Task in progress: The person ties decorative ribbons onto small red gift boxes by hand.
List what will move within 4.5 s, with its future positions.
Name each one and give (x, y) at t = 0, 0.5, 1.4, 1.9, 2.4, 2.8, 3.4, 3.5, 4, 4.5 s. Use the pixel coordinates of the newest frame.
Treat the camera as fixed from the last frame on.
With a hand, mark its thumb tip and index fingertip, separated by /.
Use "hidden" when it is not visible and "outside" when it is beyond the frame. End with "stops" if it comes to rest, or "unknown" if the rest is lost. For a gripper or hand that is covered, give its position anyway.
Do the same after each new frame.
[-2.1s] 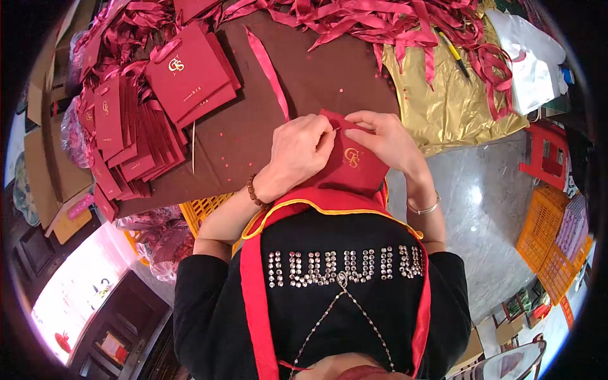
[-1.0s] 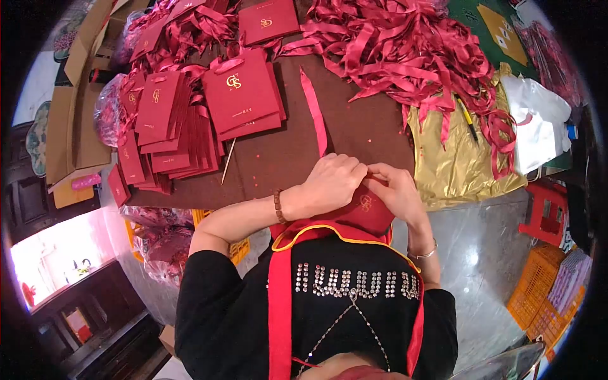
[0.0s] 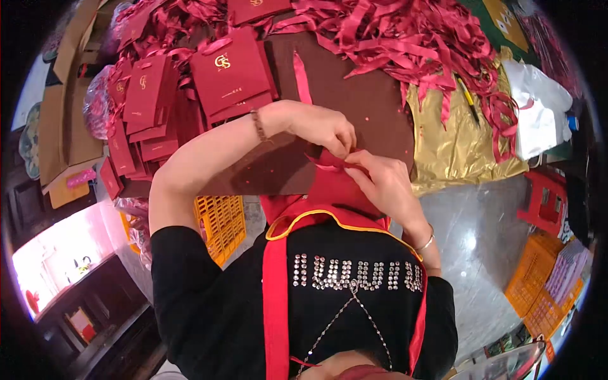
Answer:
red paper gift bag with gold logo: (342, 184) (338, 181) (350, 175) (349, 176) (361, 183) (353, 178) (350, 176) (351, 176) (362, 180) (357, 175)
red satin ribbon: (303, 85) (301, 91) (326, 154) (310, 153) (358, 122) (342, 148) (357, 124) (357, 125) (362, 126) (365, 128)
left hand: (344, 156)/(342, 155) (337, 167)/(337, 169) (304, 172)/(317, 141) (268, 203)/(296, 162) (363, 163)/(360, 157) (349, 120)/(361, 109) (356, 163)/(356, 156) (358, 162)/(356, 157) (367, 165)/(360, 163) (369, 175)/(366, 172)
right hand: (352, 169)/(351, 161) (349, 173)/(349, 163) (357, 152)/(358, 140) (365, 160)/(373, 143) (376, 175)/(385, 156) (382, 173)/(389, 161) (379, 161)/(381, 159) (380, 161)/(383, 159) (384, 165)/(384, 164) (387, 171)/(387, 168)

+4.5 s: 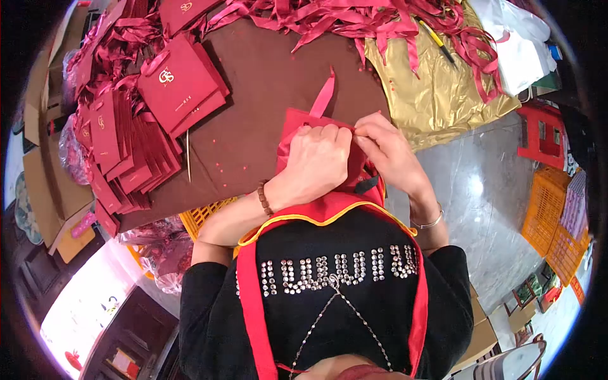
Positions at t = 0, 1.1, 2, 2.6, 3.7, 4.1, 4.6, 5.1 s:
red paper gift bag with gold logo: (328, 150) (314, 167) (303, 166) (304, 170) (282, 118) (319, 119) (319, 119) (314, 120)
red satin ribbon: (323, 98) (303, 167) (289, 165) (294, 167) (329, 76) (289, 70) (289, 70) (281, 71)
red satin ribbon: hidden hidden hidden hidden hidden hidden outside (207, 42)
left hand: (340, 147)/(336, 145) (324, 127)/(324, 127) (321, 144)/(316, 150) (324, 138)/(315, 144) (297, 117)/(322, 111) (277, 79)/(269, 63) (279, 7)/(275, 4) (188, 53)/(191, 41)
right hand: (360, 139)/(359, 135) (334, 158)/(342, 134) (324, 154)/(333, 143) (331, 155)/(336, 147) (335, 105)/(338, 82) (376, 100)/(379, 85) (375, 109)/(373, 98) (335, 82)/(330, 72)

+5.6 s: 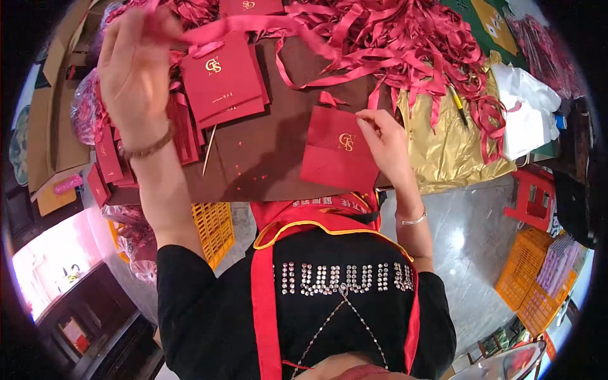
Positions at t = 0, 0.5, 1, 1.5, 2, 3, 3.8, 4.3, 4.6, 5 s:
red paper gift bag with gold logo: (340, 149) (338, 157) (335, 168) (334, 171) (337, 176) (339, 178) (342, 184) (346, 183) (327, 190) (326, 190)
red satin ribbon: (329, 99) (334, 105) (333, 113) (330, 117) (329, 121) (330, 121) (325, 129) (329, 128) hidden hidden
red satin ribbon: (237, 24) (287, 108) (279, 109) (278, 105) (271, 123) (273, 124) (278, 127) (275, 126) (295, 177) (305, 176)
left hand: (139, 26)/(146, 2) (306, 147)/(315, 140) (290, 152)/(290, 135) (297, 136)/(295, 130) (312, 153)/(313, 147) (327, 151)/(320, 149) (327, 166)/(325, 165) (330, 162)/(330, 160) (324, 143)/(323, 141) (319, 158)/(322, 160)
right hand: (362, 123)/(361, 115) (348, 133)/(351, 120) (344, 145)/(348, 135) (341, 148)/(343, 137) (341, 152)/(341, 143) (344, 153)/(336, 145) (342, 162)/(336, 152) (344, 164)/(337, 153) (336, 166)/(336, 158) (334, 171)/(335, 163)

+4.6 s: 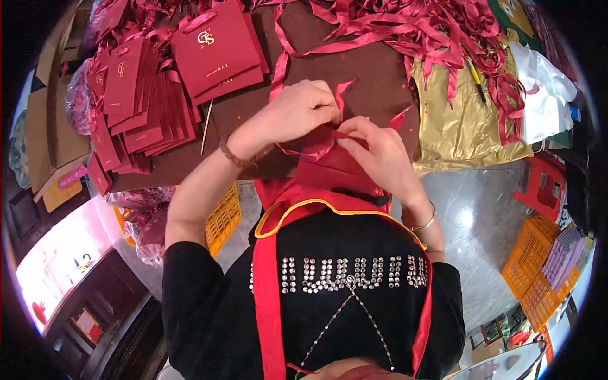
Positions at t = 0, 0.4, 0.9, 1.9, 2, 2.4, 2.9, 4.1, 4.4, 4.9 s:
red paper gift bag with gold logo: (334, 166) (334, 167) (335, 163) (347, 153) (349, 150) (348, 150) (354, 156) (355, 159) stops
red satin ribbon: (299, 152) (310, 151) (308, 157) (321, 132) (309, 129) (301, 130) (336, 127) (307, 133) stops
left hand: (331, 114)/(329, 112) (325, 131)/(329, 133) (337, 138)/(332, 140) (311, 145)/(323, 112) (278, 145)/(299, 116) (253, 162)/(276, 154) (338, 150)/(339, 142) (362, 144)/(356, 144) (359, 147)/(353, 148) (361, 150)/(357, 150)
right hand: (345, 140)/(345, 130) (342, 145)/(344, 136) (346, 148)/(344, 136) (358, 134)/(356, 119) (360, 129)/(359, 112) (372, 119)/(371, 109) (386, 149)/(386, 130) (378, 143)/(376, 141) stops

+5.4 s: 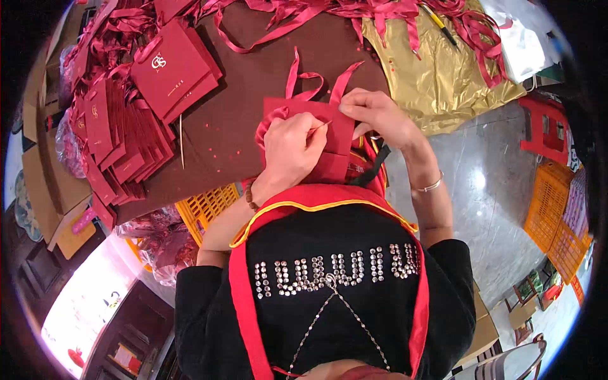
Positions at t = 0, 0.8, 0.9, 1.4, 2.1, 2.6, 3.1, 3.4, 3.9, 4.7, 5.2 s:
red paper gift bag with gold logo: (321, 141) (316, 143) (318, 143) (319, 145) (307, 157) (306, 159) (302, 161) (301, 157) (302, 159) (300, 157) (296, 77)
red satin ribbon: (267, 123) (260, 133) (259, 135) (253, 143) (317, 154) (315, 155) (304, 162) (287, 165) (290, 163) (312, 122) (317, 43)
left hand: (324, 128)/(317, 131) (317, 124)/(309, 126) (316, 122)/(310, 121) (318, 133)/(310, 132) (316, 141)/(321, 118) (317, 142)/(317, 122) (308, 133)/(310, 122) (314, 119)/(318, 111) (322, 119)/(322, 92) (398, 38)/outside (242, 93)/(250, 74)
right hand: (343, 107)/(337, 113) (334, 111)/(331, 116) (332, 119)/(332, 120) (333, 129)/(331, 122) (332, 137)/(332, 120) (329, 136)/(328, 121) (327, 143)/(326, 128) (325, 145)/(326, 130) (332, 140)/(332, 132) (327, 146)/(331, 136) (347, 69)/(344, 58)

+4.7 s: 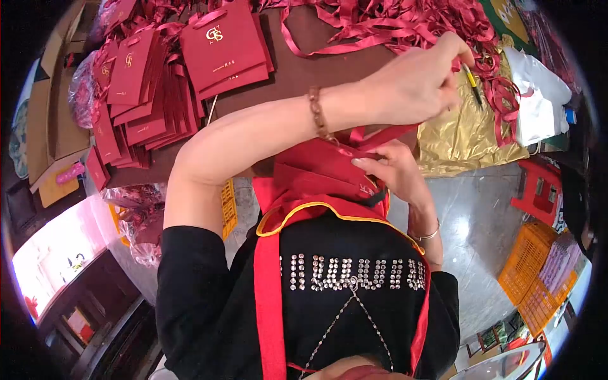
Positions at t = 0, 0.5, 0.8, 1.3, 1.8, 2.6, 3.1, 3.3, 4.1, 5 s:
red paper gift bag with gold logo: (325, 169) (347, 96) (334, 72) (328, 96) (314, 120) (213, 40) (219, 35) stops
red satin ribbon: (366, 142) (379, 74) (365, 35) (347, 65) (328, 89) (198, 8) hidden hidden hidden hidden
red paper gift bag with gold logo: hidden outside outside outside outside outside outside outside (371, 114) (362, 126)
left hand: (456, 98)/(459, 65) (305, 95)/(311, 80) (313, 110)/(329, 87) (312, 126)/(296, 91) (277, 130)/(274, 110) (193, 24)/outside outside outside (377, 85)/(377, 81) outside
right hand: (359, 166)/(363, 158) (395, 105)/(394, 94) (408, 107)/(378, 69) (360, 100)/(347, 82) (360, 69)/(347, 79) (286, 55)/(273, 56) (328, 87)/(317, 84) (331, 84)/(319, 81) (396, 98)/(396, 66) (396, 100)/(406, 85)

